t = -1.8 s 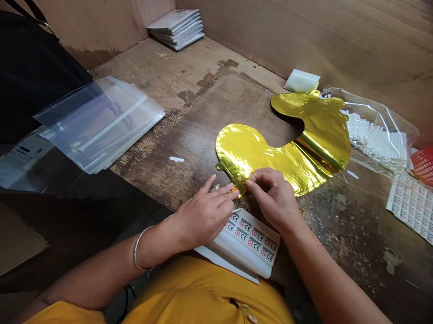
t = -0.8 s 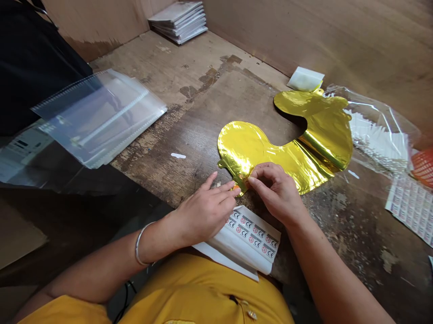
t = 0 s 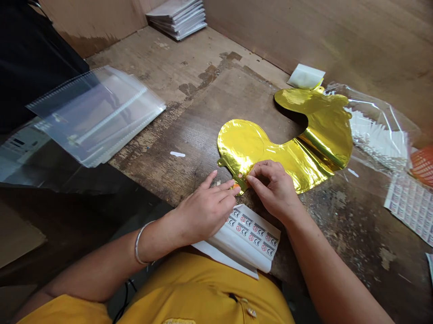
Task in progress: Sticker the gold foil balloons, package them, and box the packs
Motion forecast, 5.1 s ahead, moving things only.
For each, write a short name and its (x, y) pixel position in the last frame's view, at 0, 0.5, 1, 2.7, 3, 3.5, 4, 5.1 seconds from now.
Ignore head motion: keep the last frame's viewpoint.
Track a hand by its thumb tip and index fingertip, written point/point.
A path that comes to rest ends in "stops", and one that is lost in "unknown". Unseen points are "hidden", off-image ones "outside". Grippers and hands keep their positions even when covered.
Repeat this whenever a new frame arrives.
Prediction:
CE sticker sheet: (244, 241) (244, 241) (244, 241) (244, 241) (244, 241) (266, 243) (270, 240) (262, 260)
gold foil balloon: (289, 157) (289, 157) (289, 157) hidden (330, 119) (325, 119) stops
left hand: (230, 209)/(236, 204) (231, 208)/(237, 203) (229, 209)/(235, 206) (238, 201)/(249, 196) (240, 202)/(249, 196) (255, 217)/(238, 220) (242, 237)/(230, 193) (246, 244)/(237, 245)
right hand: (249, 176)/(249, 181) (254, 170)/(261, 171) (256, 181)/(247, 175) unknown

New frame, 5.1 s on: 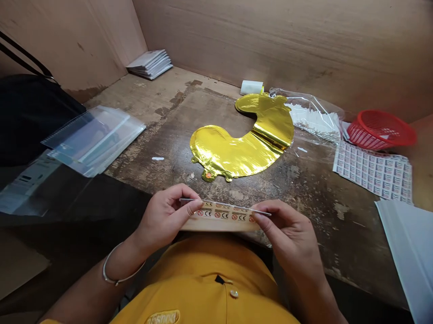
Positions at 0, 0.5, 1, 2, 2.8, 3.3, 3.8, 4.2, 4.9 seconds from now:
CE sticker sheet: (222, 216) (217, 223) (206, 228) (204, 231) (205, 230) (203, 225) (203, 218) stops
left hand: (201, 201)/(198, 205) (188, 191)/(180, 204) (216, 208)/(215, 211) (214, 205)/(215, 209) (214, 202)/(212, 209) (205, 192)/(207, 197) (204, 189)/(207, 191) stops
right hand: (255, 211)/(253, 214) (251, 208)/(250, 209) (225, 206)/(226, 210) (227, 208)/(218, 202) (229, 209)/(218, 205) (228, 160)/(228, 161) (216, 163)/(217, 165) (214, 164)/(214, 166) (224, 157)/(227, 155)

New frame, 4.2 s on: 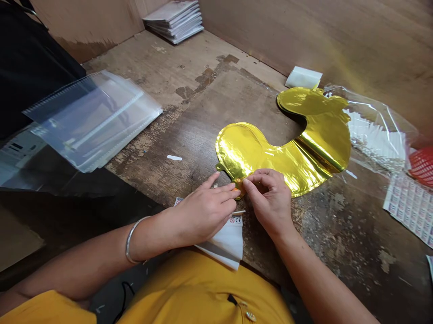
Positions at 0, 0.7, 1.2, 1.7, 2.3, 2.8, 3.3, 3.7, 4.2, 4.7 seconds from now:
CE sticker sheet: (220, 241) (221, 240) (216, 246) (214, 248) (214, 247) (219, 244) (242, 258) (233, 262) (228, 266) (227, 262)
gold foil balloon: (284, 161) (284, 161) (284, 161) (285, 161) (271, 154) (325, 121) stops
left hand: (230, 212)/(233, 213) (232, 211)/(234, 210) (223, 210)/(221, 212) (236, 208)/(235, 205) (242, 210)/(240, 212) (242, 209)/(241, 212) (250, 239)/(245, 233) (255, 246)/(247, 245) (255, 249)/(247, 248) (255, 245)/(245, 245)
right hand: (246, 179)/(245, 182) (259, 171)/(263, 168) (246, 189)/(239, 187) (257, 167)/(264, 184) (287, 161)/(281, 165) (389, 93)/(368, 101) (268, 240)/(264, 243) (267, 242)/(266, 234) (262, 249)/(257, 249) (264, 243)/(259, 241)

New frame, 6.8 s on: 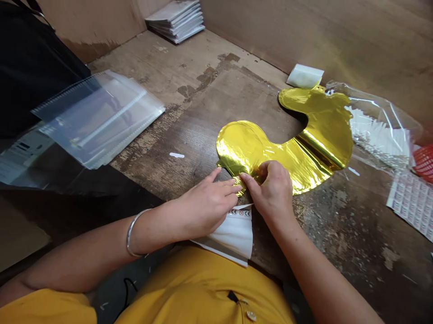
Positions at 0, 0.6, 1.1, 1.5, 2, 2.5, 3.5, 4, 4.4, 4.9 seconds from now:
CE sticker sheet: (230, 234) (224, 237) (218, 238) (222, 240) (222, 239) (222, 238) (217, 239) (215, 234) (213, 235) (238, 245)
gold foil balloon: (287, 157) (287, 157) (287, 157) (289, 158) (290, 158) (291, 157) (287, 154) (284, 154) (333, 112) (327, 118)
left hand: (229, 206)/(235, 206) (222, 211)/(224, 212) (218, 208)/(220, 211) (229, 205)/(229, 205) (232, 203)/(235, 203) (237, 197)/(237, 198) (231, 200)/(235, 202) (235, 194)/(233, 197) (236, 195)/(236, 200) (253, 214)/(250, 215)
right hand: (246, 171)/(256, 169) (243, 191)/(233, 186) (239, 190)/(231, 186) (252, 167)/(250, 177) (251, 170)/(252, 175) (249, 165)/(260, 174) (265, 146)/(271, 165) (260, 178)/(259, 167) (358, 101)/(352, 112) (282, 214)/(281, 197)

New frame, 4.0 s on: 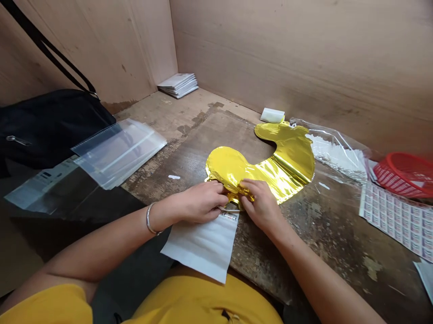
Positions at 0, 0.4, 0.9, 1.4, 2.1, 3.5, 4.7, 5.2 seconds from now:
CE sticker sheet: (203, 245) (200, 244) (218, 247) (222, 254) (220, 257) (218, 247) (218, 248) (216, 250)
gold foil balloon: (258, 174) (293, 140) (291, 145) stops
left hand: (220, 208)/(218, 211) (220, 208)/(220, 213) (230, 220)/(229, 222) (229, 237)/(228, 233) (231, 238)/(230, 237) (212, 217)/(219, 216) (208, 221)/(208, 222) (212, 218)/(211, 218)
right hand: (240, 194)/(238, 185) (305, 134)/(303, 141) (251, 219)/(251, 206) (252, 234)/(251, 226) (238, 238)/(232, 234) (228, 192)/(228, 195) (228, 207)/(218, 203) (231, 190)/(234, 200)

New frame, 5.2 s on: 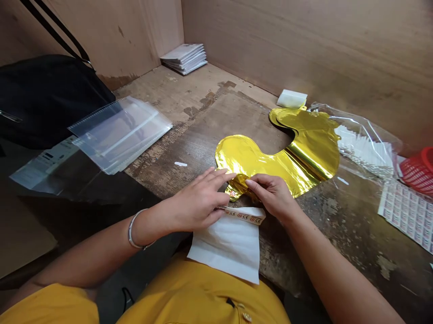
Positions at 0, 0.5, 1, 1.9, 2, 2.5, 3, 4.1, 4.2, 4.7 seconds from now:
CE sticker sheet: (227, 243) (231, 245) (233, 243) (245, 256) (246, 254) (240, 252) (236, 252) (238, 245) (237, 245) (234, 243)
gold foil balloon: (275, 168) (269, 168) (319, 133) (309, 134) stops
left hand: (223, 209)/(222, 209) (232, 209)/(229, 210) (229, 212)/(231, 213) (250, 233)/(243, 230) (250, 231)/(247, 226) (247, 223)/(244, 225) (245, 216)/(241, 228) (227, 209)/(231, 211) stops
right hand: (245, 181)/(247, 191) (248, 190)/(251, 177) (339, 130)/(337, 137) (268, 230)/(265, 224) (265, 224)/(262, 227) (254, 221)/(249, 216) (253, 228)/(247, 226) (244, 183)/(244, 187) stops

